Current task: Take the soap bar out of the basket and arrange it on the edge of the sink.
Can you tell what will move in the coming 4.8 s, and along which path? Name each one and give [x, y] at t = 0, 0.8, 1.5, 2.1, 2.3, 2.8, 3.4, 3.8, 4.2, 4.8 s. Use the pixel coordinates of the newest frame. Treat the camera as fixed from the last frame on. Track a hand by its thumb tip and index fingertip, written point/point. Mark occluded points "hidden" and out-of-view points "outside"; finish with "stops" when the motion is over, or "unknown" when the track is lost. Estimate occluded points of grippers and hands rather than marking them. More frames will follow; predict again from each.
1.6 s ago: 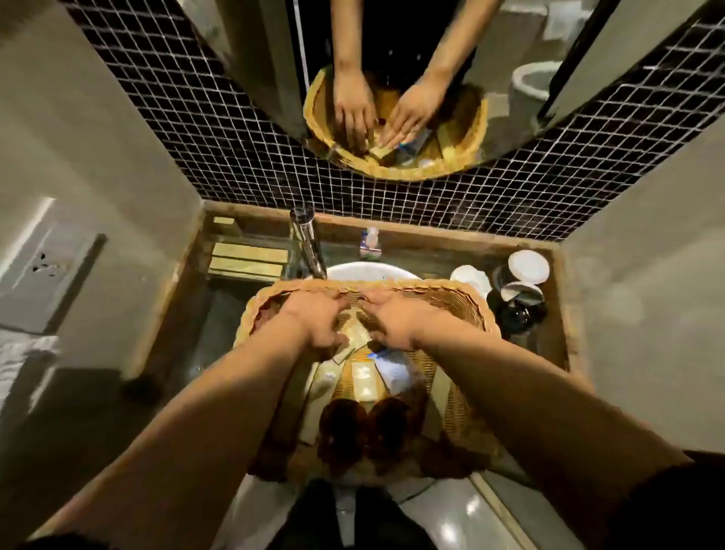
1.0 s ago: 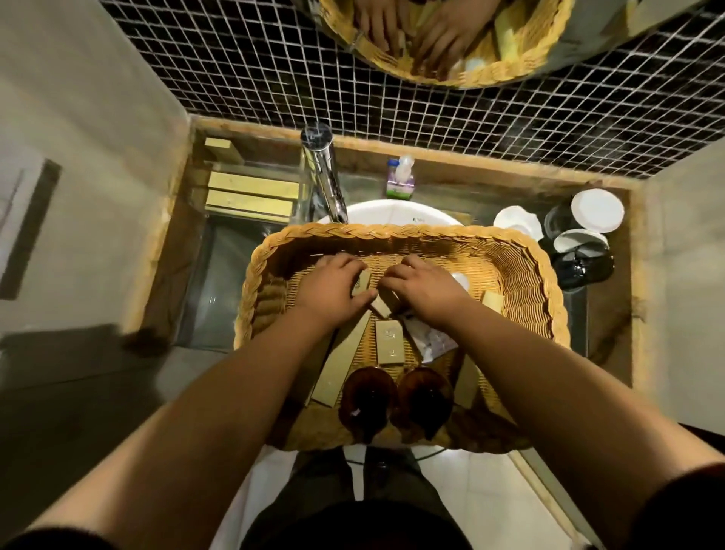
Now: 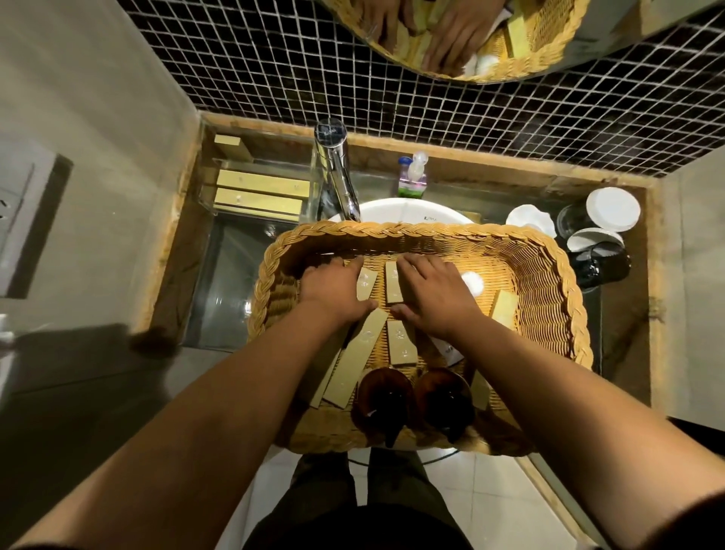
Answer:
small beige soap box: [365, 284] [371, 225] [248, 76] [218, 115] hidden hidden hidden hidden hidden hidden
small beige soap box: [394, 282] [395, 239] [308, 118] [252, 115] hidden hidden hidden hidden hidden hidden
left hand: [378, 300]/[359, 253] [378, 246]/[377, 207] [252, 73]/[241, 39] [221, 117]/[209, 97] [227, 144]/[221, 136] [220, 133]/[209, 125] [226, 144]/[214, 127] [248, 194]/[243, 179] [250, 193]/[227, 146] [251, 185]/[218, 137]
right hand: [393, 306]/[401, 254] [403, 247]/[389, 210] [313, 131]/[293, 61] [264, 119]/[245, 93] [265, 132]/[250, 114] [276, 144]/[259, 128] [278, 157]/[270, 151] [264, 174]/[255, 140] [252, 172]/[245, 153] [241, 181]/[242, 150]

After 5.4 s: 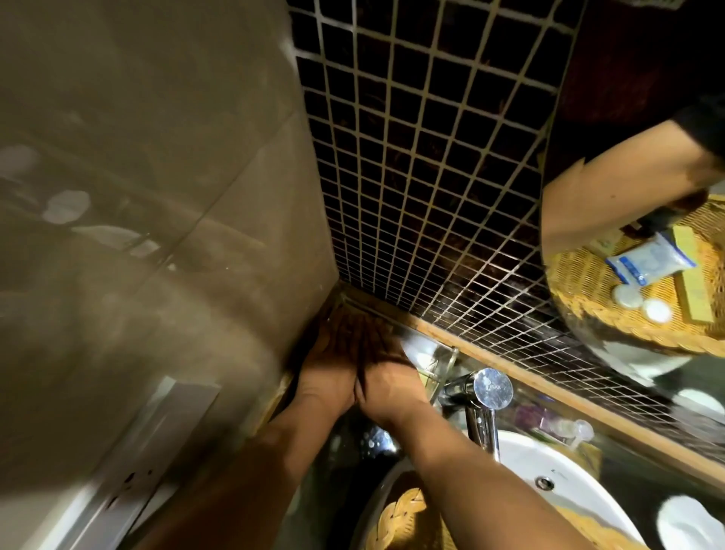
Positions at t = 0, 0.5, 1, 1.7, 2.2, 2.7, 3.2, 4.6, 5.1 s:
small beige soap box: outside outside outside outside outside outside outside [386, 383] [374, 349]
left hand: [360, 357]/[359, 315] [360, 360]/[359, 313] [390, 400]/[375, 343] outside outside outside/[518, 539] outside/[499, 543] [330, 445]/[327, 388] [335, 423]/[338, 375]
right hand: [349, 369]/[354, 323] [359, 382]/[361, 324] [424, 427]/[429, 356] outside outside outside outside [390, 409]/[382, 371] [389, 358]/[377, 328]

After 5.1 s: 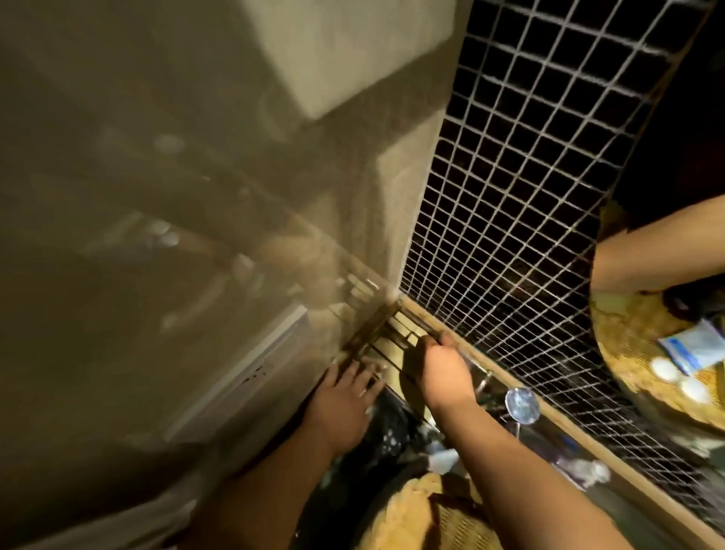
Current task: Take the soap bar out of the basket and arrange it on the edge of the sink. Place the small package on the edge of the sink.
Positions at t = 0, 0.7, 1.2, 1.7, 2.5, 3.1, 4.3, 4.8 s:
small beige soap box: [417, 356] [415, 342] stops
left hand: [373, 409]/[383, 369] [369, 412]/[388, 373] [358, 426]/[388, 374] [361, 433]/[389, 374] [514, 502]/[524, 436] outside outside outside
right hand: [431, 364]/[424, 338] [408, 382]/[414, 350] [413, 380]/[416, 345] [410, 389]/[417, 341] [578, 531]/[621, 468] outside outside outside

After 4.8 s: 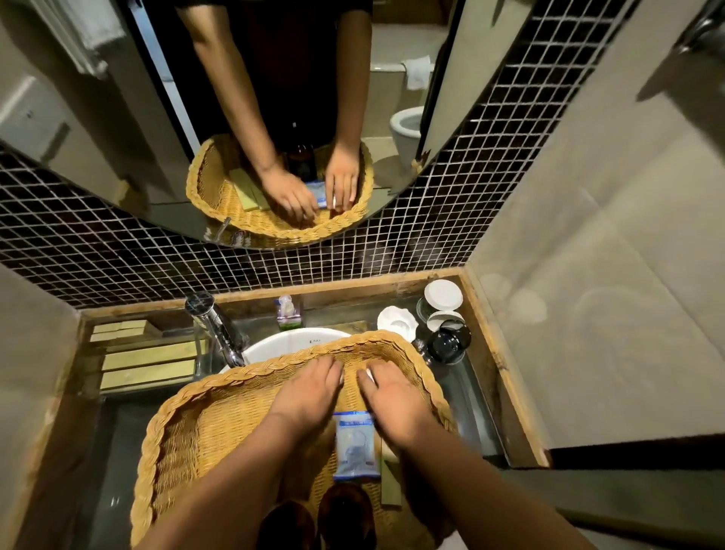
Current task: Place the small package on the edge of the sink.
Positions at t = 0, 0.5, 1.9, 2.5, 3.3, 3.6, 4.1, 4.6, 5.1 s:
round white soap: [340, 378] [385, 288] [409, 321] hidden hidden hidden [396, 321] stops
round white soap: [370, 375] [431, 318] [440, 339] [399, 311] [396, 322] [393, 323] [400, 326] stops
left hand: [337, 386]/[342, 356] [370, 311]/[393, 283] [395, 335]/[416, 324] [347, 322]/[372, 303] [342, 328]/[363, 306] [336, 330]/[364, 308] [356, 318]/[369, 299] [351, 334]/[364, 307] [313, 397]/[328, 368]
right hand: [360, 385]/[363, 368] [421, 336]/[421, 303] [447, 376]/[433, 329] [404, 334]/[393, 301] [405, 336]/[388, 316] [398, 339]/[382, 318] [405, 323]/[400, 294] [410, 314]/[404, 273] [354, 397]/[332, 360]

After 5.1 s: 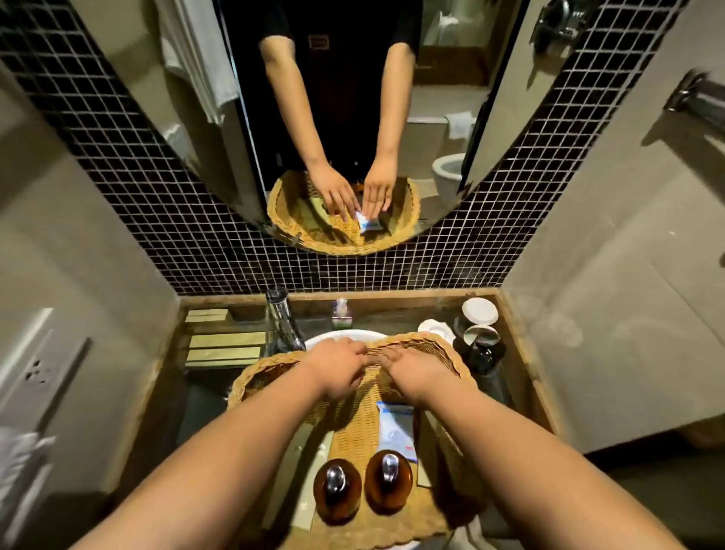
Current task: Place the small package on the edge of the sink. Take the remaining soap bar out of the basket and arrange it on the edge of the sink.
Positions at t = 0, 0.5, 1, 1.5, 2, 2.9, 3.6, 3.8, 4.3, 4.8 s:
blue and white packet: [397, 431] [391, 438] [389, 418] [324, 319] [232, 302] [245, 317] stops
long beige box: [288, 474] [288, 474] [288, 474] [288, 474] [288, 474] [288, 474] [288, 474] [288, 474] [288, 474] [298, 435]
left hand: [366, 374]/[379, 354] [382, 430]/[387, 410] [382, 405]/[388, 390] [305, 329]/[316, 310] [220, 339]/[224, 293] [234, 349]/[239, 322] [216, 349]/[213, 311] [222, 345]/[216, 311] [296, 425]/[297, 385] [306, 456]/[309, 421]
right hand: [400, 381]/[382, 349] [399, 444]/[400, 406] [396, 423]/[392, 393] [321, 321]/[320, 310] [243, 300]/[233, 292] [246, 331]/[248, 317] [245, 333]/[238, 293] [244, 333]/[245, 296] [308, 393]/[288, 362] [339, 434]/[313, 438]

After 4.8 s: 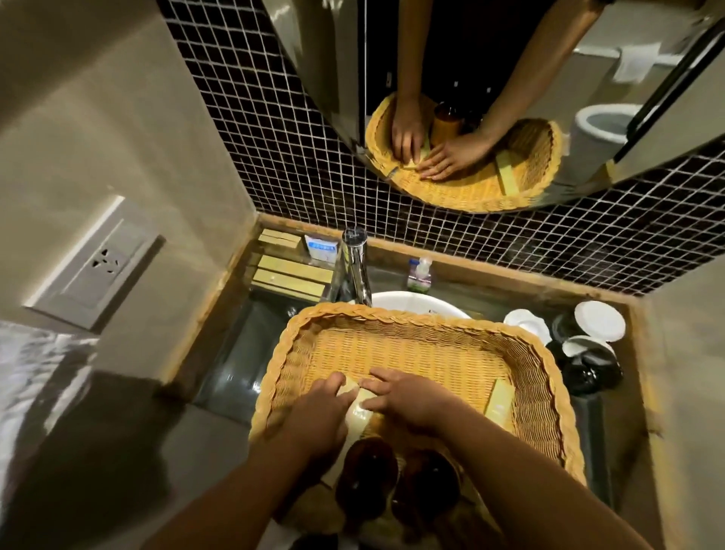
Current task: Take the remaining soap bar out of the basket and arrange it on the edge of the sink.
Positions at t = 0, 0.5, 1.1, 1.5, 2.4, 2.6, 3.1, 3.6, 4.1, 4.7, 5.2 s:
long beige box: [343, 391] [385, 369] [366, 378] [366, 380] [361, 356] [343, 309] [279, 248] [282, 261] [286, 277] stops
long beige box: [352, 431] [424, 386] [433, 396] [454, 395] [447, 343] [457, 289] [387, 220] [354, 214] [346, 210] [340, 212] [259, 224]
left hand: [346, 417]/[358, 382] [383, 392]/[397, 362] [377, 391]/[386, 364] [369, 399]/[386, 364] [372, 377]/[417, 338] [366, 330]/[402, 293] [284, 275]/[332, 240] [281, 279]/[323, 254] [281, 286]/[318, 270] [285, 316]/[303, 281] [258, 342]/[272, 305]
right hand: [386, 408]/[357, 401] [455, 391]/[440, 369] [432, 397]/[420, 380] [437, 400]/[436, 388] [447, 376]/[423, 324] [459, 310]/[427, 269] [413, 264]/[375, 222] [398, 269]/[356, 223] [390, 276]/[354, 220] [386, 273]/[349, 223] [303, 269]/[268, 229]

